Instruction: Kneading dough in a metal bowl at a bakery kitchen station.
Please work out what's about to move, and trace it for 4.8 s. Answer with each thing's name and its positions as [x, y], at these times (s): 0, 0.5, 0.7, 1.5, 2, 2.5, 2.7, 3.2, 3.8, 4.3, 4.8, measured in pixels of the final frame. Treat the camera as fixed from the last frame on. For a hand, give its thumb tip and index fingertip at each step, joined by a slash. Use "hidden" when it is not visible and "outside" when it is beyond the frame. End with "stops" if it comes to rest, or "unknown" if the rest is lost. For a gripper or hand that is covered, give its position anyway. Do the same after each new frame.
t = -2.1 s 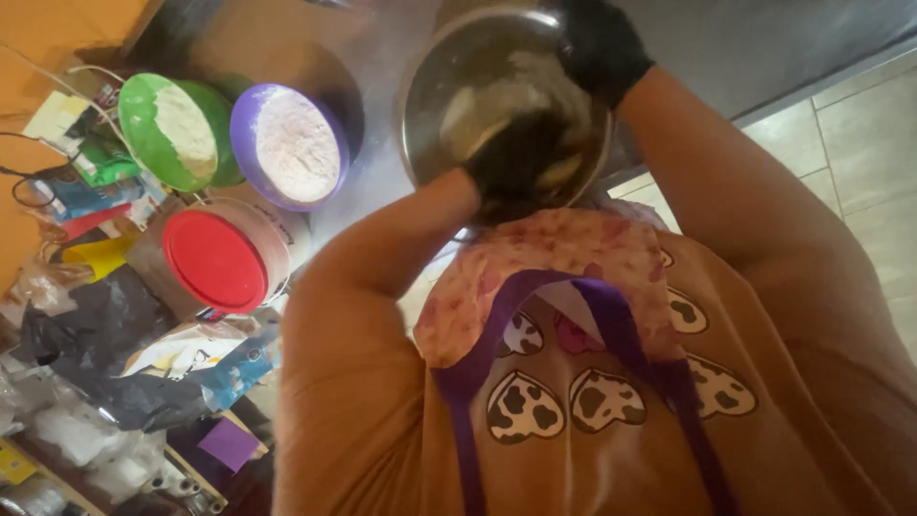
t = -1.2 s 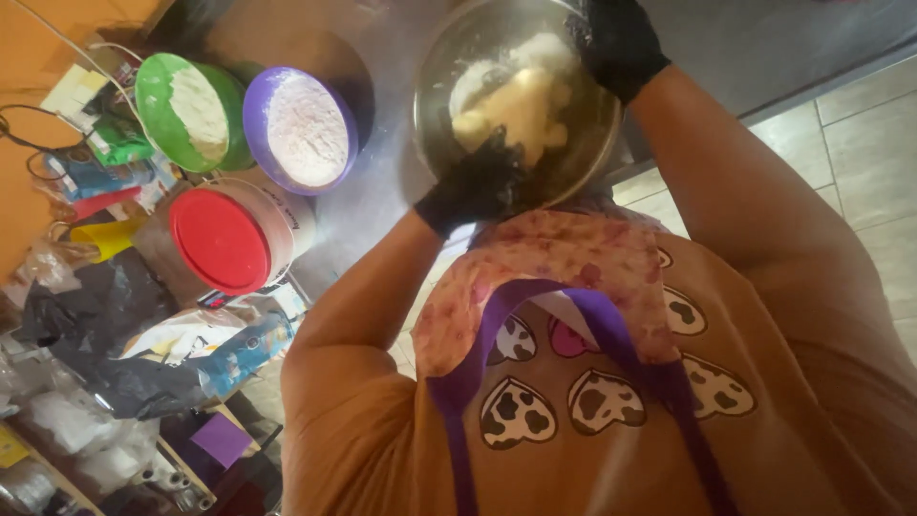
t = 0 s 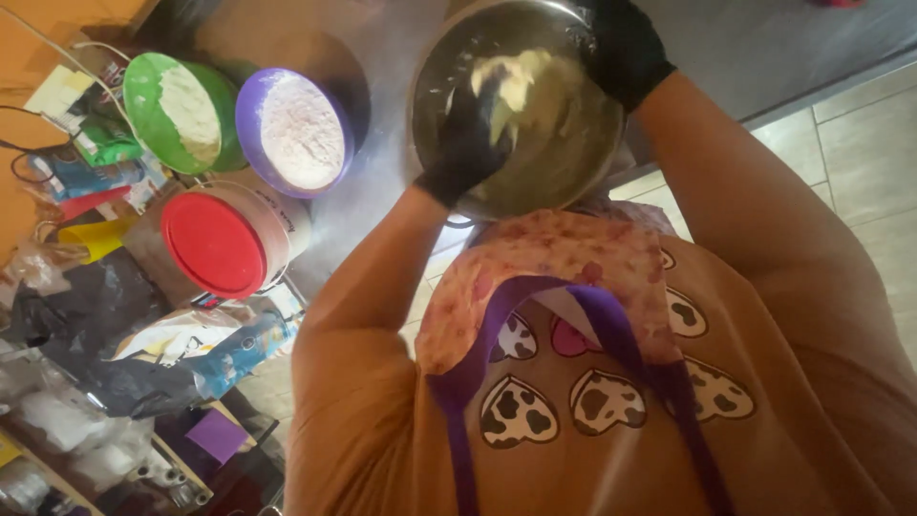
yellow dough: [507, 83] [539, 124] [497, 131] [535, 128] [512, 112] [502, 120] [485, 129] [478, 96] [530, 98] [523, 107] [514, 116]
metal mixing bowl: [517, 109] [518, 111] [514, 120] [513, 123] [513, 117] [511, 116] [507, 114] [500, 106] [493, 104] [495, 110] [494, 118]
left hand: [509, 123]/[515, 79] [501, 81]/[540, 83] [550, 188]/[566, 174] [517, 78]/[511, 55] [527, 150]/[537, 145] [552, 151]/[555, 112] [537, 184]/[557, 163] [561, 107]/[567, 84] [537, 60]/[511, 23] [551, 127]/[529, 87] [544, 86]/[560, 51]
right hand: [580, 36]/[575, 6] [568, 37]/[564, 7] [564, 49]/[543, 11] [566, 58]/[557, 28] [568, 42]/[560, 13] [569, 51]/[557, 20] [566, 57]/[553, 16] [569, 59]/[578, 22] [573, 49]/[574, 9] [572, 45]/[563, 3] [568, 50]/[565, 18]

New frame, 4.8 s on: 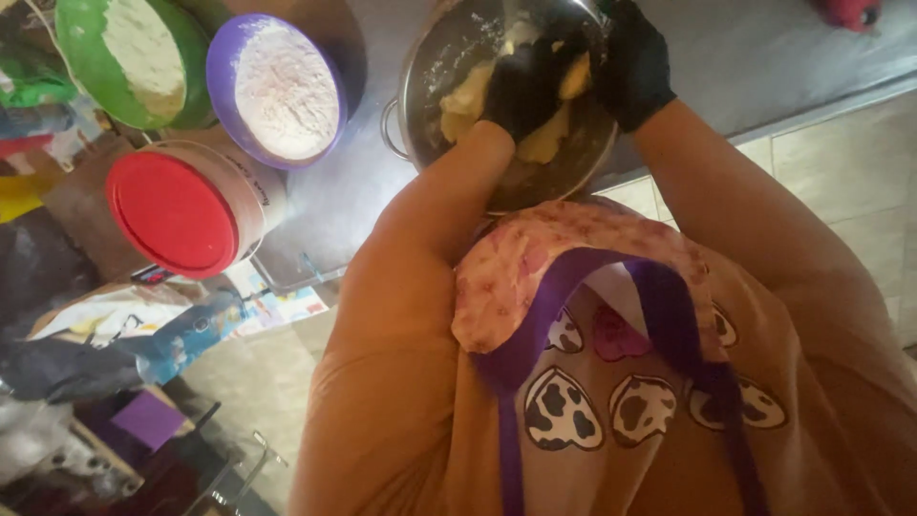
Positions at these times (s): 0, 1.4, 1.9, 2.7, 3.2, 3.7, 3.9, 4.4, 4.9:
yellow dough: [523, 103] [525, 82] [521, 118] [548, 108] [592, 116] [550, 95] [569, 92] [520, 91] [547, 97]
metal mixing bowl: [509, 103] [533, 95] [532, 93] [538, 95] stops
left hand: [558, 74]/[581, 39] [549, 130]/[541, 89] [592, 110]/[624, 90] [557, 154]/[547, 125] [605, 104]/[581, 79] [570, 143]/[575, 98] [591, 58]/[581, 54] [576, 124]/[588, 63] [500, 94]/[470, 68]
right hand: [595, 39]/[598, 5] [615, 27]/outside [598, 43]/outside [615, 46]/outside [607, 39]/outside [605, 34]/outside [608, 29]/outside [612, 40]/outside [623, 44]/outside

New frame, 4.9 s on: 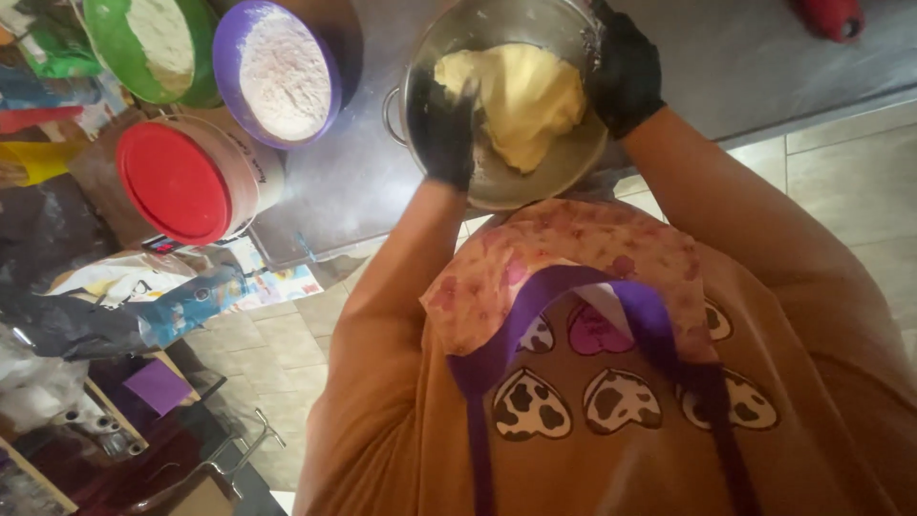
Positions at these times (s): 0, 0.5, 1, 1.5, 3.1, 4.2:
yellow dough: [519, 97] [543, 106] [525, 121] [526, 99] [527, 107] [495, 110]
left hand: [474, 92]/[445, 65] [523, 107]/[520, 83] [541, 166]/[556, 136] [543, 120]/[565, 75] [539, 73]/[540, 56] [498, 161]/[515, 148]
right hand: [589, 50]/outside [579, 36]/outside [579, 40]/outside [576, 46]/[574, 3] [578, 36]/[577, 17] [566, 23]/outside

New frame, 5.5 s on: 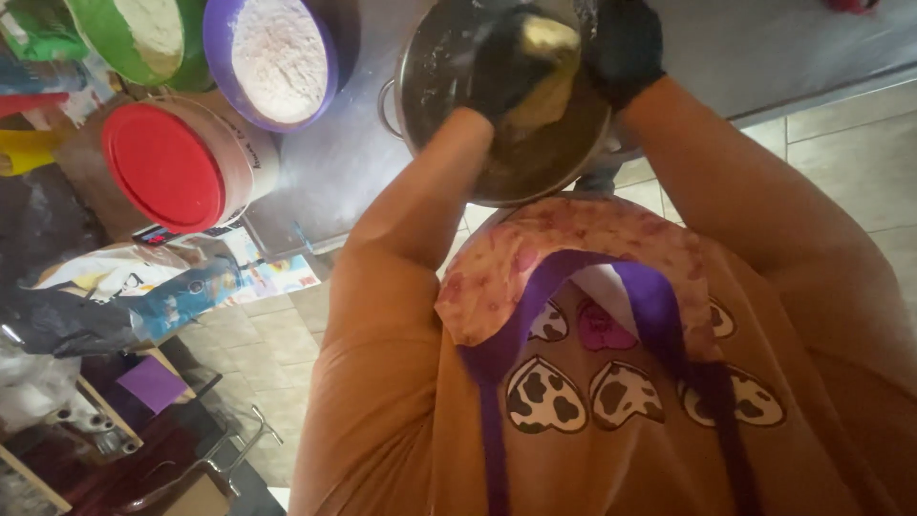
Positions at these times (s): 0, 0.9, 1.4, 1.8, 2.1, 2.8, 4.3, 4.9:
yellow dough: [545, 75] [525, 80] [532, 75] [505, 88] [491, 97] [504, 99] [496, 45] [527, 31]
metal mixing bowl: [503, 97] [500, 89] [501, 85] [482, 83] stops
left hand: [553, 63]/[535, 19] [558, 110]/[543, 34] [535, 48]/[539, 24] [496, 98]/[487, 40] [467, 61]/[465, 31] [490, 82]/[493, 48] [494, 111]/[479, 66] [553, 33]/outside
right hand: [580, 31]/[586, 1] [573, 22]/outside [572, 20]/outside [514, 101]/[501, 22] [515, 93]/[501, 46] [519, 109]/[502, 54] [522, 106]/[530, 59] [558, 102]/[557, 64]

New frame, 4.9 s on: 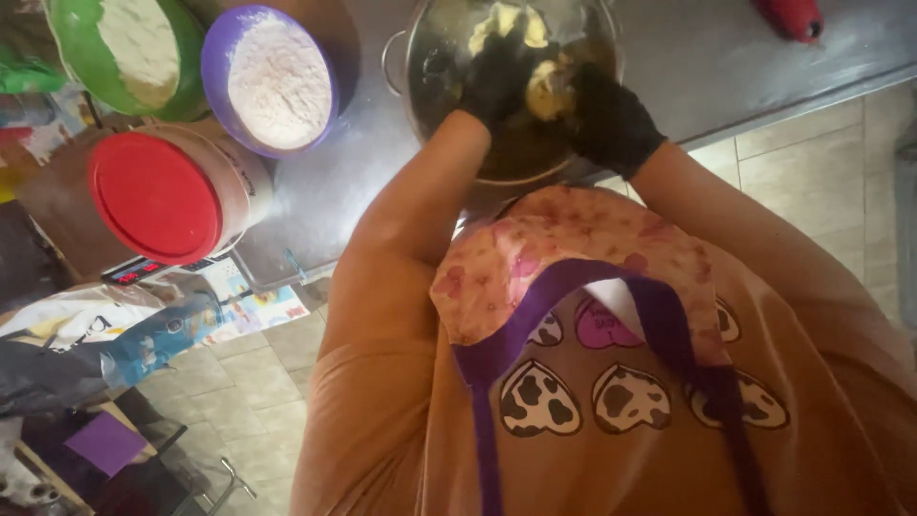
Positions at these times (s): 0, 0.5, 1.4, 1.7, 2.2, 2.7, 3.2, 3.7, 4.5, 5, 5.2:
yellow dough: [527, 57] [494, 104] [484, 101] [489, 117] [500, 145] [490, 99] [457, 109] [470, 109] [465, 104] [465, 114] [470, 115]
left hand: [548, 60]/[526, 27] [486, 133]/[478, 69] [464, 94]/[452, 63] [473, 141]/[462, 129] [479, 150]/[470, 116] [485, 150]/[482, 130] [468, 156]/[462, 145] [473, 138]/[445, 92] [479, 144]/[426, 64] [429, 70]/[432, 58] [457, 117]/[452, 105]
right hand: [563, 120]/[561, 85] [504, 73]/[489, 40] [510, 138]/[480, 46] [519, 99]/[518, 82] [523, 148]/[516, 120] [502, 131]/[503, 114] [481, 119]/[451, 91] [486, 93]/[472, 65] [490, 118]/[482, 84] unknown

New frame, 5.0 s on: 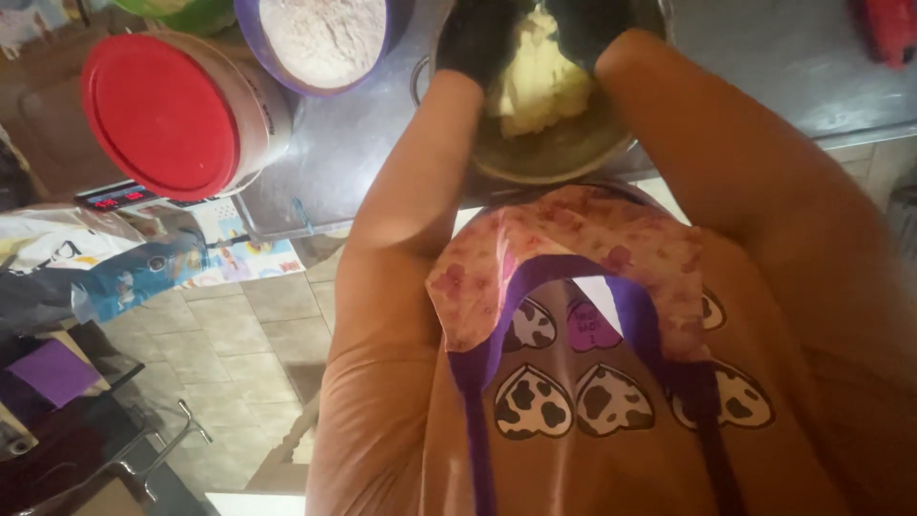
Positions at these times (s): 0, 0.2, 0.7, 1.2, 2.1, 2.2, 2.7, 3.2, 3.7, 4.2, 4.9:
yellow dough: [539, 79] [540, 81] [544, 98] [545, 82] [564, 62] [558, 27] [543, 50] [553, 68] [550, 73] [550, 75] [546, 52]
left hand: [510, 21]/[516, 7] [528, 81]/[525, 66] [530, 42]/[530, 45] [513, 60]/[518, 27] [552, 59]/[555, 44] [567, 47]/outside [542, 141]/[546, 84] [539, 27]/outside [549, 32]/outside [541, 5]/[538, 17] [514, 57]/[505, 26]

